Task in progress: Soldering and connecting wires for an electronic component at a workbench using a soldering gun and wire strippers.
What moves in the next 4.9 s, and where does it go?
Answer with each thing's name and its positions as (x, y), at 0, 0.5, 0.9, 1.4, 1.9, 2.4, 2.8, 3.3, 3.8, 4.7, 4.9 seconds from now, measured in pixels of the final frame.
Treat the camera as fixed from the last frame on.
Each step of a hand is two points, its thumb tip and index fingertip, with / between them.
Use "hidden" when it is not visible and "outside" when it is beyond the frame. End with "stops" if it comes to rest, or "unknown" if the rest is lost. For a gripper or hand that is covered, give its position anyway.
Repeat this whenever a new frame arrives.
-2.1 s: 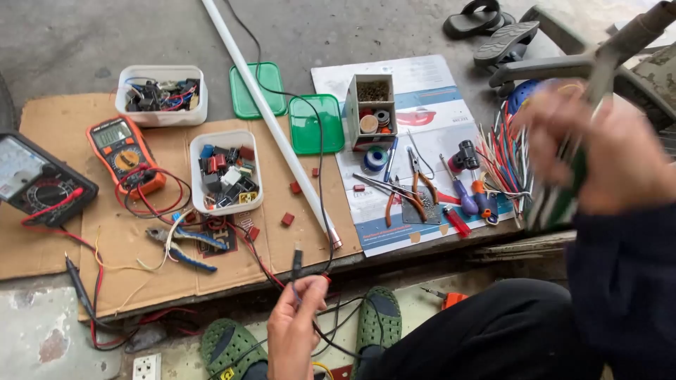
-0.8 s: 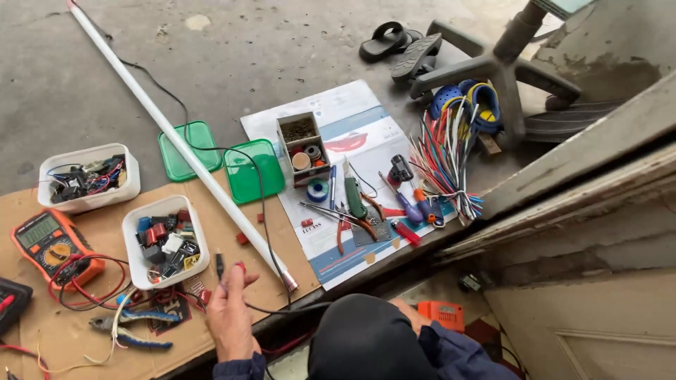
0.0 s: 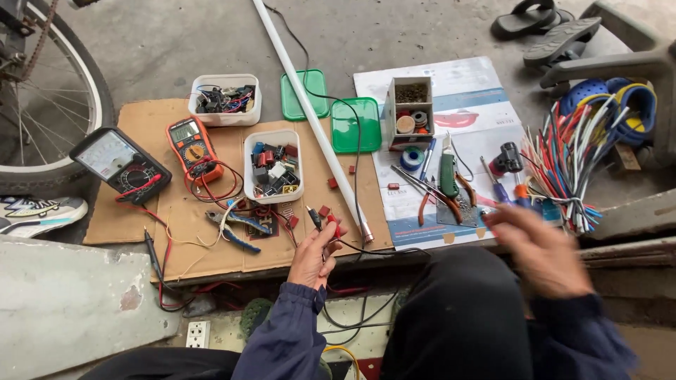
black cable with black alligator clip: (318, 224) (329, 253) (342, 244) (346, 240) (356, 231) (360, 229) (350, 232) (340, 245) (346, 244) (368, 245) (368, 246)
red alligator clip sleeve: (333, 222) (306, 235) (316, 232) (322, 235) (308, 221) (313, 212) stops
bare metal alligator clip: hidden (307, 263) (317, 264) (317, 253) (317, 244) (317, 236) stops
left hand: (332, 225)/(337, 222) (316, 236)/(319, 236) (324, 238)/(332, 229) (331, 236)/(337, 242) (313, 220)/(320, 230) (304, 231)/(303, 217) (349, 239)/(351, 233) (337, 239)/(339, 232) (341, 245)/(346, 241) (362, 256)/(364, 259) (362, 256)/(363, 262)
right hand: (499, 229)/(488, 214) (336, 262)/(334, 267) (345, 252)/(345, 262) (349, 251)/(347, 257) (357, 243)/(354, 249) (362, 240)/(357, 239) (354, 250)/(345, 251) (346, 261)/(343, 258) (353, 256)/(347, 260) (366, 239)/(366, 253) (368, 241)/(368, 252)

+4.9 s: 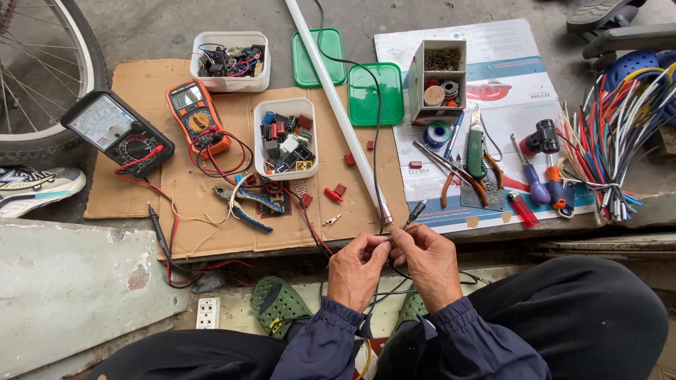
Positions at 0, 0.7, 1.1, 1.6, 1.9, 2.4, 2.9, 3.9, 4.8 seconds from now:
black cable with black alligator clip: (393, 234) (392, 235) (389, 236) (398, 236) (399, 235) (393, 233) (392, 238) (387, 246) (380, 250)
left hand: (386, 245)/(387, 251) (382, 243)/(387, 243) (381, 241)/(386, 239) (382, 240)/(387, 240) (385, 240)/(388, 237) (381, 240)/(385, 239) (374, 234)/(379, 237) (382, 261)/(381, 253) (374, 254)/(375, 249)
right hand: (393, 229)/(393, 241) (395, 234)/(389, 236) (394, 238)/(388, 238) (405, 233)/(401, 230) (406, 229)/(402, 228) (392, 234)/(391, 239) (392, 241)/(387, 240) (391, 237)/(395, 249) (388, 243)/(385, 251)

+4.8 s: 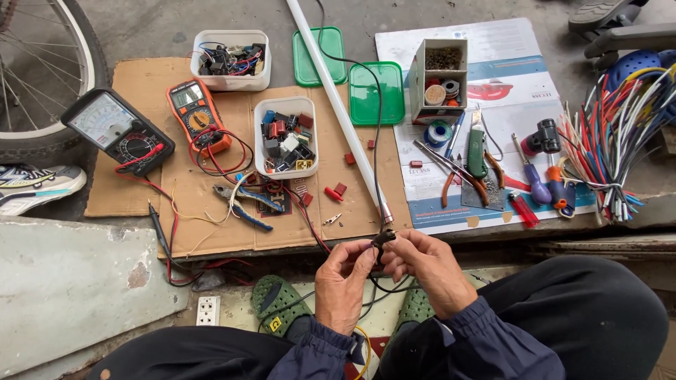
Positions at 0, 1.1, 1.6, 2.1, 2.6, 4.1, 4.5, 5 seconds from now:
black cable with black alligator clip: (379, 248) (352, 244) (342, 246) (299, 240) (316, 238) (360, 232) (375, 239) (378, 241)
orange-handled wire cutters: (459, 182) (459, 182) (459, 182) (461, 177) (461, 171) (399, 266) (406, 265) (409, 268)
left hand: (373, 252)/(375, 247) (356, 245)/(365, 251) (339, 241)/(349, 243) (295, 236)/(315, 241) (322, 233)/(334, 237) (367, 234)/(366, 230) (381, 238)/(386, 236) (386, 241)/(388, 238)
right hand: (388, 241)/(385, 249) (369, 254)/(363, 263) (372, 261)/(368, 263) (441, 201)/(445, 200) (468, 178)/(470, 188) (387, 286)/(400, 286) (395, 287)/(410, 284) (401, 288)/(412, 285)

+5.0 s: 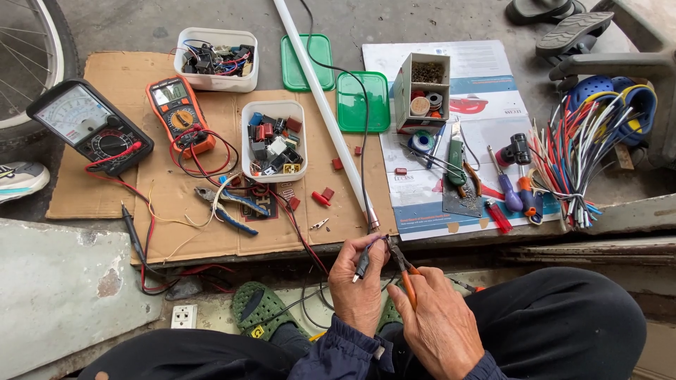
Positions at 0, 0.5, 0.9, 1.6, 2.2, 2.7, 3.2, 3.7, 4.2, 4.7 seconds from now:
black cable with black alligator clip: (372, 244) (381, 251) (377, 251) (363, 247) (372, 253) (371, 250) (339, 234) (347, 246) (345, 250) (329, 263)
orange-handled wire cutters: (404, 269) (408, 274) (411, 274) (403, 273) (404, 274) (406, 274) (411, 195) stops
left hand: (380, 243)/(382, 240) (388, 252)/(390, 247) (386, 250)/(387, 245) (373, 246)/(375, 244) (383, 249)/(386, 247) (382, 249)/(384, 248) (340, 238)/(351, 232) (348, 251)/(354, 248) (346, 252)/(351, 257) (326, 264)/(331, 262)
right hand: (393, 290)/(401, 288) (397, 296)/(417, 302) (398, 284)/(417, 262) (396, 283)/(381, 288) (393, 285)/(408, 259) (400, 283)/(415, 288) (402, 209)/(418, 197) (339, 230)/(339, 229) (341, 246)/(339, 252) (336, 247)/(332, 254)

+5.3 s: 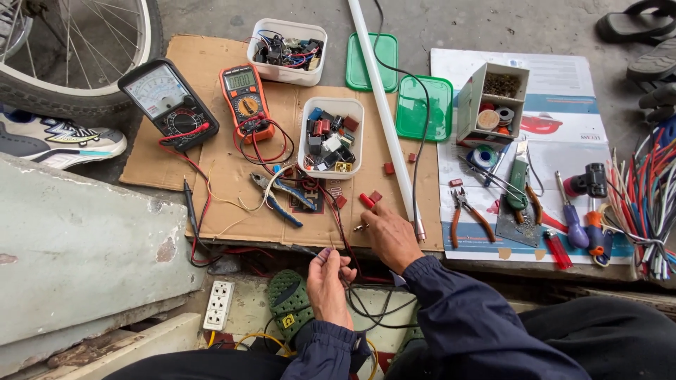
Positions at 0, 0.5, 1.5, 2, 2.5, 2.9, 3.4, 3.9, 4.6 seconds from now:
black cable with black alligator clip: (330, 260) (352, 195) (414, 228) (414, 228) (414, 228) (414, 228) (414, 228) (414, 228) (403, 228)
bare metal alligator clip: (360, 226) (397, 192) (465, 244) (473, 256) (468, 256) (472, 257) (468, 255) (468, 255) (426, 238)
left hand: (331, 253)/(335, 251) (364, 192)/(359, 190) (468, 254)/(462, 251) (477, 265)/(471, 268) (473, 266)/(467, 267) (469, 269)/(467, 261) (462, 266)/(461, 259) (463, 265)/(461, 256) (396, 233)/(393, 230)
right hand: (369, 224)/(369, 225) (406, 194)/(412, 195) (481, 241)/(466, 243) (480, 253)/(469, 255) (476, 254)/(464, 255) (483, 257)/(470, 251) (480, 251)/(466, 254) (479, 253)/(465, 255) (428, 238)/(430, 249)

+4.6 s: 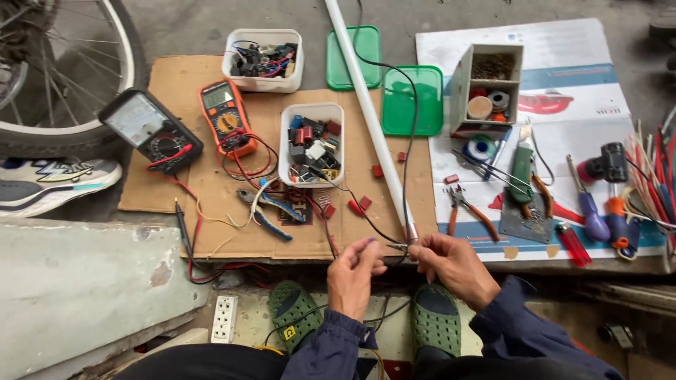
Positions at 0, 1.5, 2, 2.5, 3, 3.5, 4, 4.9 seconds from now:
black cable with black alligator clip: (382, 239) (420, 262) (422, 258) (438, 280) (444, 286) (444, 284) (444, 286) (451, 279)
bare metal alligator clip: (407, 248) (389, 196) stops
left hand: (374, 245)/(375, 240) (429, 273)/(430, 274) (436, 261)/(436, 260) (451, 284)/(449, 295) (466, 288)/(459, 297) (462, 283)/(455, 295) (464, 287)/(453, 300) (461, 285)/(461, 288)
right hand: (411, 247)/(415, 259) (435, 242)/(427, 235) (457, 257)/(446, 252) (471, 291)/(470, 268) (484, 291)/(473, 295) (477, 301)/(483, 281) (476, 299)/(479, 286) (489, 276)/(478, 285)

